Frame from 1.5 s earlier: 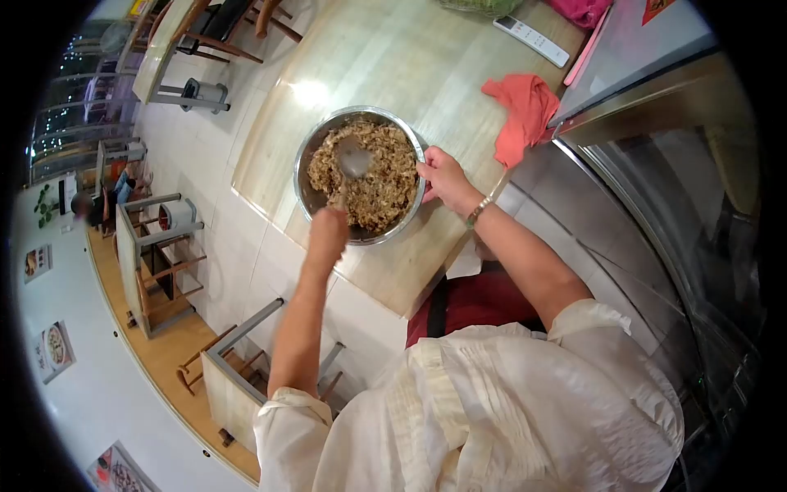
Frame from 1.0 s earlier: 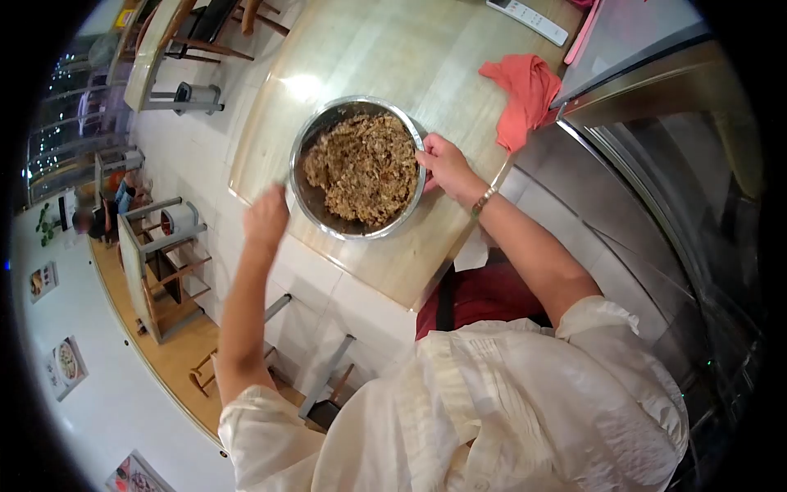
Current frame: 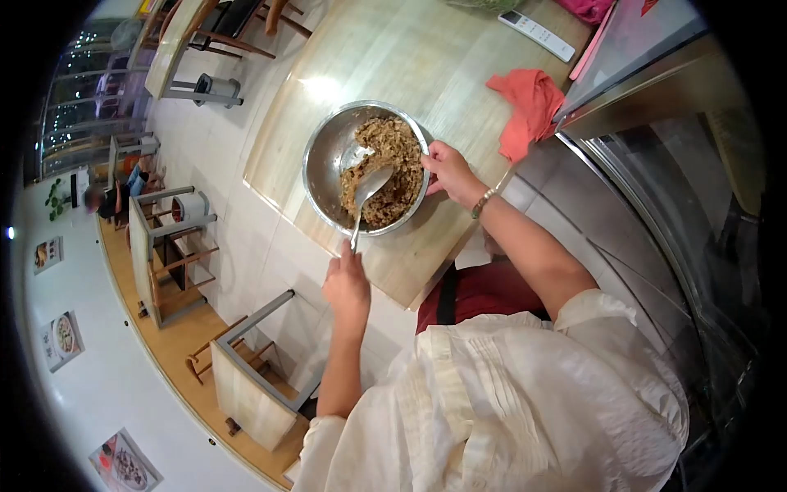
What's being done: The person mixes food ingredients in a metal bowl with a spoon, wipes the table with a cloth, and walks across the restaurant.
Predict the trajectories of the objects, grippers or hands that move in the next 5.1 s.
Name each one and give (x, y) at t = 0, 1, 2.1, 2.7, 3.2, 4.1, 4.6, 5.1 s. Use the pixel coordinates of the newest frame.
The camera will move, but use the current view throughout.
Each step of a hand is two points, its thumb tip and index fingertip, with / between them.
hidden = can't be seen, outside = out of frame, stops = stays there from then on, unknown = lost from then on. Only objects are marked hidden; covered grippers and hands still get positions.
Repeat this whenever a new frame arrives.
large metal spoon: (360, 207) (351, 202) (380, 221) (364, 189) (358, 193) (314, 168) (345, 207) (334, 189)
left hand: (358, 253)/(349, 238) (331, 226)/(321, 238) (379, 229)/(382, 246) (373, 235)/(357, 218) (353, 215)/(361, 233) (297, 204)/(291, 208) (341, 250)/(336, 256) (328, 220)/(325, 233)
right hand: (420, 158)/(425, 162) (421, 158)/(427, 162) (422, 178)/(426, 185) (427, 156)/(426, 166) (418, 163)/(425, 168) (419, 167)/(425, 175) (415, 174)/(422, 182) (417, 174)/(422, 181)

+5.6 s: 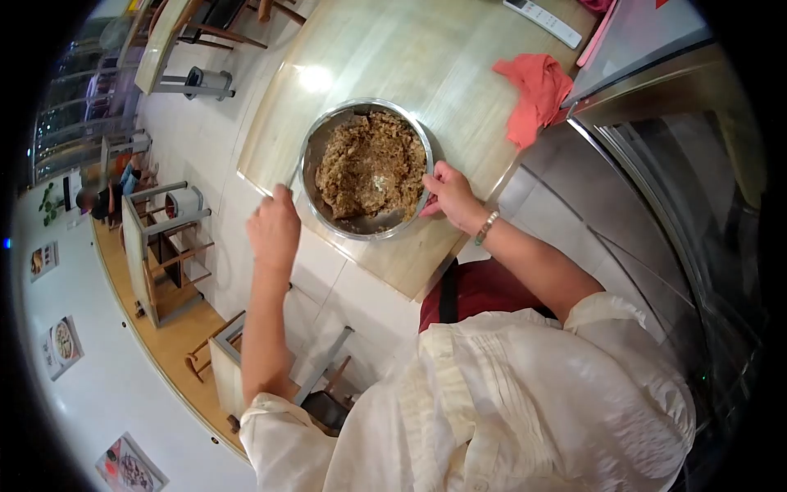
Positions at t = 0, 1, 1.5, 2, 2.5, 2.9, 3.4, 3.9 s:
large metal spoon: (304, 160) (360, 215) (335, 225) (328, 231) (328, 227) (350, 218) (355, 218) (351, 229)
left hand: (289, 198)/(284, 201) (360, 254)/(363, 266) (324, 264)/(323, 267) (331, 281)/(328, 288) (321, 275)/(317, 273) (321, 251)/(317, 248) (331, 252)/(327, 248) (332, 267)/(326, 266)

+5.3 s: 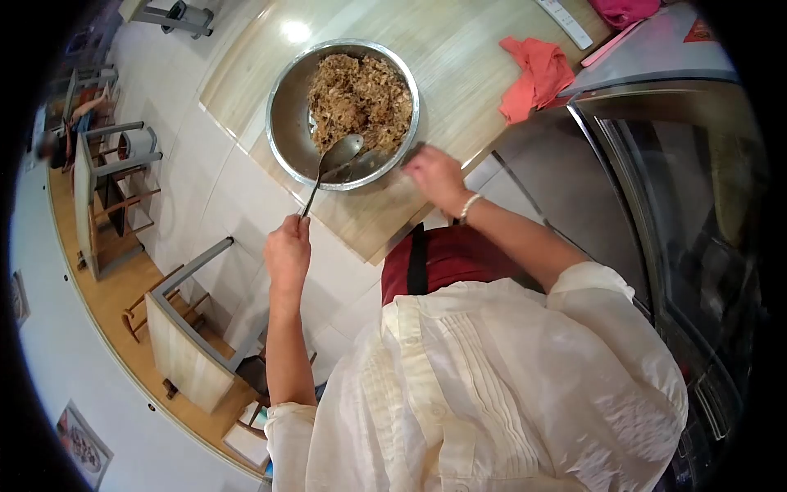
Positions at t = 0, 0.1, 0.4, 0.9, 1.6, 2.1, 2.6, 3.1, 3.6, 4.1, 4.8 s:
large metal spoon: (318, 181) (319, 180) (312, 170) (322, 165) (338, 145) (347, 163) (362, 156) (328, 156) (275, 124) (310, 146) (321, 128)
left hand: (305, 218)/(299, 224) (307, 219)/(301, 223) (313, 222)/(311, 223) (325, 210)/(325, 218) (330, 186)/(324, 198) (342, 205)/(336, 218) (351, 197)/(344, 210) (330, 208)/(329, 221) (285, 167)/(280, 170) (315, 201)/(308, 194) (326, 163)/(326, 180)
right hand: (410, 173)/(416, 171) (435, 136)/(435, 139) (423, 98)/(392, 106) (414, 107)/(384, 115) (430, 107)/(416, 117) (455, 101)/(434, 109) (468, 96)/(445, 103) (450, 90)/(404, 97) (435, 104)/(421, 105) (414, 104)/(415, 106) (413, 106)/(417, 110)

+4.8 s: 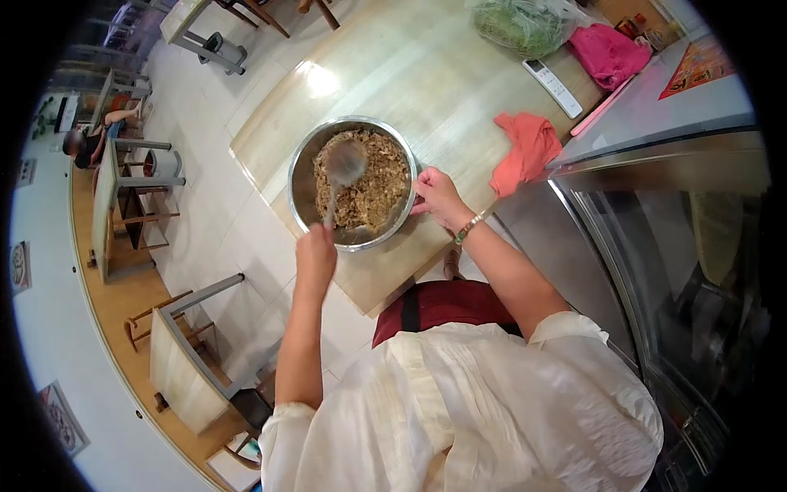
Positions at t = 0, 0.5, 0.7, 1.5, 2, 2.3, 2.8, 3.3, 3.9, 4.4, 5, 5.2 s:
large metal spoon: (333, 197) (292, 211) (330, 176) (320, 201) (356, 214) (299, 170) (333, 206) (346, 199) (336, 232) (309, 211) (327, 190) (333, 206)
left hand: (335, 227)/(334, 241) (292, 234)/(294, 239) (327, 206)/(325, 208) (318, 220)/(312, 236) (343, 231)/(335, 243) (296, 189)/(290, 201) (315, 243)/(309, 246) (331, 222)/(328, 225) (332, 239)/(332, 255) (316, 239)/(318, 245) (322, 209)/(316, 224) (327, 219)/(330, 241)
right hand: (412, 183)/(415, 186) (412, 182)/(416, 185) (411, 185)/(415, 187) (407, 199)/(415, 204) stops

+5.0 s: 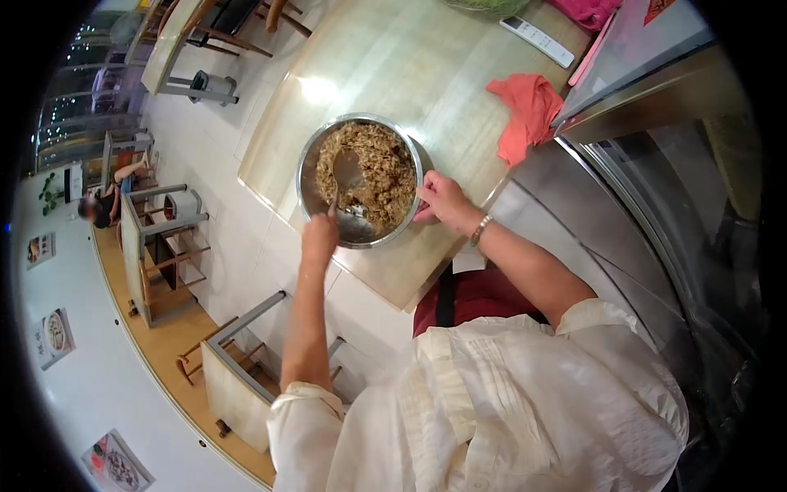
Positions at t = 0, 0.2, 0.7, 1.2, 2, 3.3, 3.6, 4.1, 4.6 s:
large metal spoon: (337, 197) (344, 211) (366, 201) (340, 198) (347, 218) (346, 219) (348, 207) stops
coral red cloth: (526, 113) (526, 113) (526, 113) (526, 113) (526, 113) (461, 102) (464, 104) (468, 98) (470, 96)
left hand: (335, 217)/(333, 232) (341, 226)/(348, 246) (354, 220)/(350, 235) (333, 220)/(326, 234) (343, 243)/(345, 263) (339, 244)/(340, 260) (396, 192)/(395, 187) (545, 123)/(546, 113) (540, 122)/(541, 117)
right hand: (417, 190)/(422, 194) (417, 188)/(421, 192) (417, 191)/(424, 195) (418, 190)/(425, 195) (490, 123)/(495, 121) (474, 108)/(481, 91) (476, 138)/(483, 115) (471, 133)/(481, 113) (474, 132)/(484, 111)

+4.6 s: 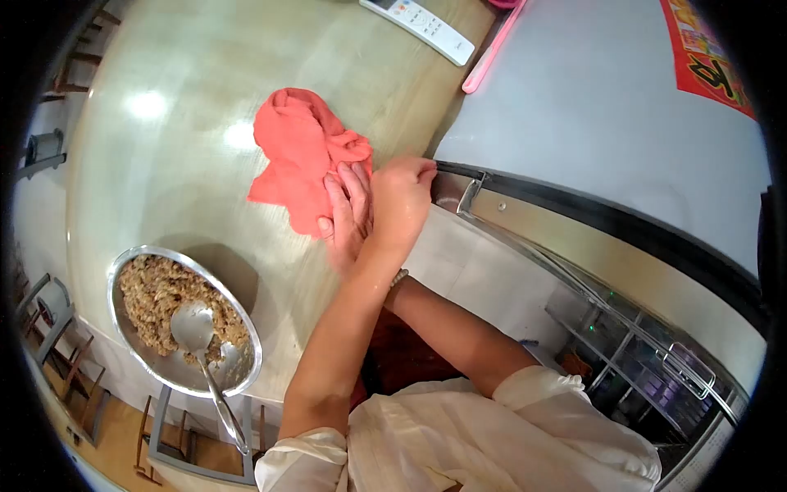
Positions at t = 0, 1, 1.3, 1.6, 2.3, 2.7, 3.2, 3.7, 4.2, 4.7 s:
large metal spoon: (207, 371) (207, 371) (207, 371) (207, 371) (203, 367) (181, 395) (196, 400) (172, 372) (211, 382) (187, 368)
coral red cloth: (309, 157) (321, 131) (334, 158) (368, 140) (376, 140) stops
left hand: (427, 172)/(428, 163) (164, 399)/(169, 382) (207, 369)/(182, 346) (163, 425)/(172, 402) (228, 413)/(215, 409) (208, 426)/(202, 416) (225, 440)/(209, 432) (191, 398)/(198, 402) (217, 418)/(220, 418) (203, 405)/(199, 406)
right hand: (323, 215)/(334, 173) (376, 125)/(376, 98) (330, 159)/(324, 114) (342, 181)/(343, 143) (226, 296)/(227, 284) (232, 308)/(238, 303) (235, 314)/(243, 312) (231, 321)/(241, 317) (230, 320)/(244, 319) (232, 324)/(242, 323)

